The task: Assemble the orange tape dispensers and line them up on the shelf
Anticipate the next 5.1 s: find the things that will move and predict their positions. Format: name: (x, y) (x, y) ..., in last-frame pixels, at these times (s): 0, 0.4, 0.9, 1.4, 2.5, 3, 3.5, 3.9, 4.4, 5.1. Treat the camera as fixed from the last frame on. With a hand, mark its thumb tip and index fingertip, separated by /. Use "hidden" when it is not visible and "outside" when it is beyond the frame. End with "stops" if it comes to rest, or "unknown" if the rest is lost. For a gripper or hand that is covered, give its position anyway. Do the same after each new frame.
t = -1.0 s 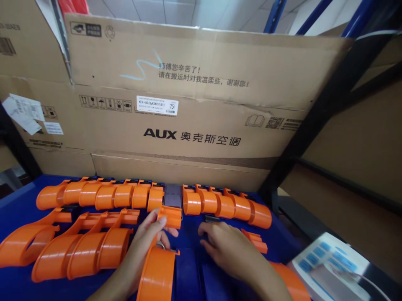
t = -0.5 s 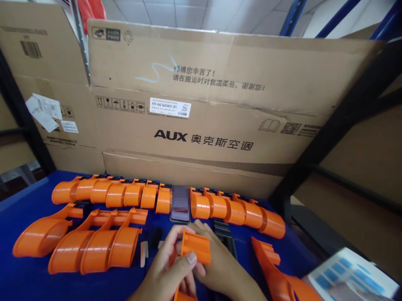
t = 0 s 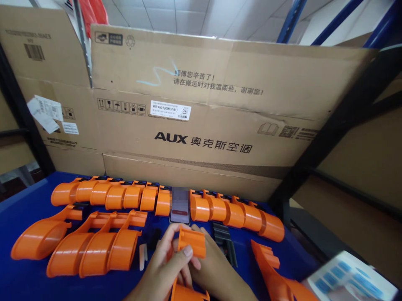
orange tape dispenser body: (188, 270) (180, 263) (180, 260) (175, 257) (180, 256) (180, 261) (178, 261) (181, 265) (184, 268) (183, 267)
serrated metal blade: hidden (204, 217) (204, 219) (201, 218) (190, 215) (188, 218) (183, 215) (184, 217) stops
black roller: hidden hidden hidden hidden hidden hidden (220, 238) (205, 224) (191, 227) (185, 227)
left hand: (190, 241)/(191, 230) (182, 227)/(181, 217) (182, 226)/(180, 216) (179, 219)/(177, 212) (181, 224)/(171, 203) (183, 226)/(175, 205) (181, 225)/(176, 210) (185, 227)/(181, 211) (190, 232)/(184, 212) (190, 236)/(186, 223)
right hand: (182, 249)/(180, 256) (205, 220)/(201, 213) (207, 214)/(212, 200) (204, 217)/(206, 210) (200, 231)/(194, 213) (209, 230)/(197, 215) (230, 248)/(231, 244) (208, 229)/(207, 214) (197, 235)/(188, 222) (226, 247)/(228, 249)

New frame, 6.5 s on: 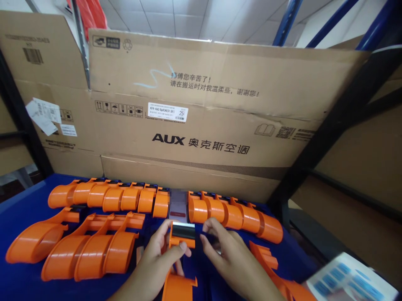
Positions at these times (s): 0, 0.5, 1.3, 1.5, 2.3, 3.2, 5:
orange tape dispenser body: (179, 268) (178, 266) (177, 263) (176, 262) (176, 263) (178, 273) (173, 262)
serrated metal blade: (183, 224) (181, 222) (179, 219) (177, 218) (178, 219) hidden hidden
black roller: (183, 232) (181, 230) (179, 227) (177, 226) (178, 227) (183, 238) hidden
small blue end cap: (212, 239) (208, 235) (202, 229) (201, 226) (189, 237) (190, 249) (165, 222)
left hand: (186, 238)/(183, 223) (183, 232)/(183, 224) (183, 229)/(183, 224) (181, 228)/(182, 221) (182, 231)/(181, 222) (194, 256)/(194, 228) (165, 219)/(171, 212)
right hand: (203, 235)/(202, 234) (203, 226)/(196, 215) (201, 229)/(193, 219) (201, 231)/(193, 214) (190, 241)/(194, 249) (193, 235)/(189, 225) (195, 226)/(198, 221)

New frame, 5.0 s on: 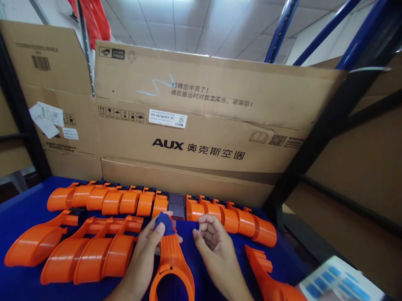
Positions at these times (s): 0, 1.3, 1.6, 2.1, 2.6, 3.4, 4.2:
orange tape dispenser body: (171, 263) (189, 260) (189, 258) (180, 222) (179, 222) (175, 259) (173, 253)
black roller: hidden hidden hidden hidden hidden (180, 211) (167, 205)
small blue end cap: (165, 224) (175, 232) (174, 236) hidden hidden (188, 217) (176, 210)
blue plastic side plate: (198, 272) (198, 242) (196, 238) (189, 242) (188, 242) hidden hidden
left hand: (165, 221)/(170, 214) (176, 231)/(172, 212) (174, 234)/(170, 211) (175, 232)/(168, 210) (176, 232)/(168, 216) (167, 220)/(168, 210) (162, 214)/(159, 209)
right hand: (193, 228)/(196, 224) (191, 241)/(187, 219) (193, 243)/(191, 218) (186, 249)/(188, 222) (185, 252)/(186, 224) (195, 237)/(186, 230) (189, 269)/(177, 235)

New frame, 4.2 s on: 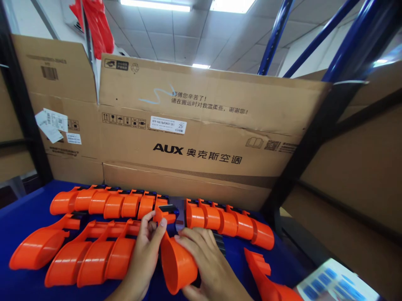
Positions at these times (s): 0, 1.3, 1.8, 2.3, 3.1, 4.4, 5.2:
orange tape dispenser body: (175, 254) (281, 246) (284, 244) stops
orange tape dispenser body: (266, 282) (266, 282) (266, 282) (276, 296) (177, 266) stops
left hand: (163, 217)/(159, 212) (177, 233)/(177, 225) (177, 232)/(176, 225) (176, 230)/(175, 224) (172, 229)/(180, 247) (173, 231)/(180, 250) (174, 233)/(180, 248)
right hand: (189, 271)/(177, 237) (291, 260)/(278, 236) (285, 245)/(274, 224) outside/(256, 274) (214, 228)/(210, 236) (222, 278)/(214, 258) (229, 258)/(224, 258)

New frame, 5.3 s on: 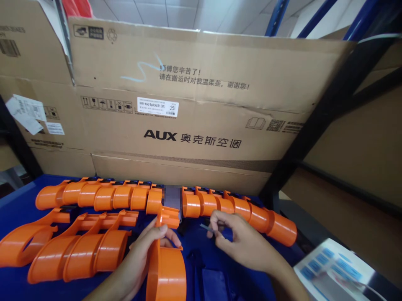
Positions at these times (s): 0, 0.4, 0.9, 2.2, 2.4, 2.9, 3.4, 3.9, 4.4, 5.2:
orange tape dispenser body: (166, 262) (168, 257) (165, 255) (175, 257) (177, 260) (178, 263) (180, 265) (168, 266) (170, 266) (168, 261)
serrated metal blade: (208, 228) (193, 210) (191, 211) (181, 219) (184, 222) (179, 220) (178, 221) (175, 219) (176, 220) (173, 218)
black roller: hidden hidden hidden hidden hidden (202, 222) (184, 228) (175, 226) (176, 227) (173, 224)
left hand: (166, 225)/(173, 237) (167, 226)/(174, 228) (167, 223)/(178, 236) (175, 225)/(184, 233) (177, 230)/(185, 237) (179, 234)/(184, 230) (180, 241)/(185, 229) (174, 234)/(178, 232) (175, 234)/(179, 234) (176, 226)/(174, 216)
right hand: (217, 236)/(216, 235) (197, 208)/(196, 211) (195, 210)/(194, 214) (207, 216)/(213, 233) (220, 235)/(227, 240) (203, 226)/(203, 223) (191, 233)/(185, 221) (197, 234)/(189, 228) (197, 250)/(192, 246) (194, 218)/(188, 212)

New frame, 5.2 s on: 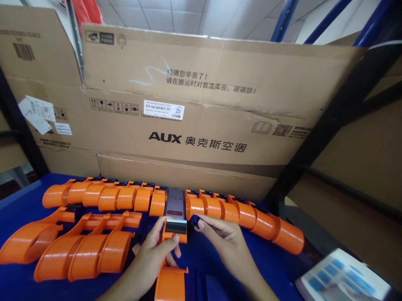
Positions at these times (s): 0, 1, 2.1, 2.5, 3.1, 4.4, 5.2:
orange tape dispenser body: (171, 265) (168, 266) (171, 270) (170, 263) (172, 264) (173, 278) (156, 277)
serrated metal blade: (177, 221) (173, 217) (180, 228) (172, 218) (175, 220) hidden hidden
black roller: (177, 227) (173, 224) (179, 237) (172, 225) (175, 228) hidden hidden
small blue end cap: (195, 221) (189, 235) (195, 234) (197, 226) (188, 238) (185, 248) (156, 216)
left hand: (180, 229)/(177, 219) (177, 228)/(177, 221) (184, 241)/(185, 226) (179, 228)/(178, 221) (180, 233)/(178, 221) (188, 250)/(186, 221) (159, 211)/(159, 208)
right hand: (199, 222)/(192, 215) (193, 238)/(198, 248) (187, 237)/(193, 221) (195, 224)/(194, 227) (189, 240)/(192, 249) (188, 233)/(187, 226) (186, 289)/(194, 268)

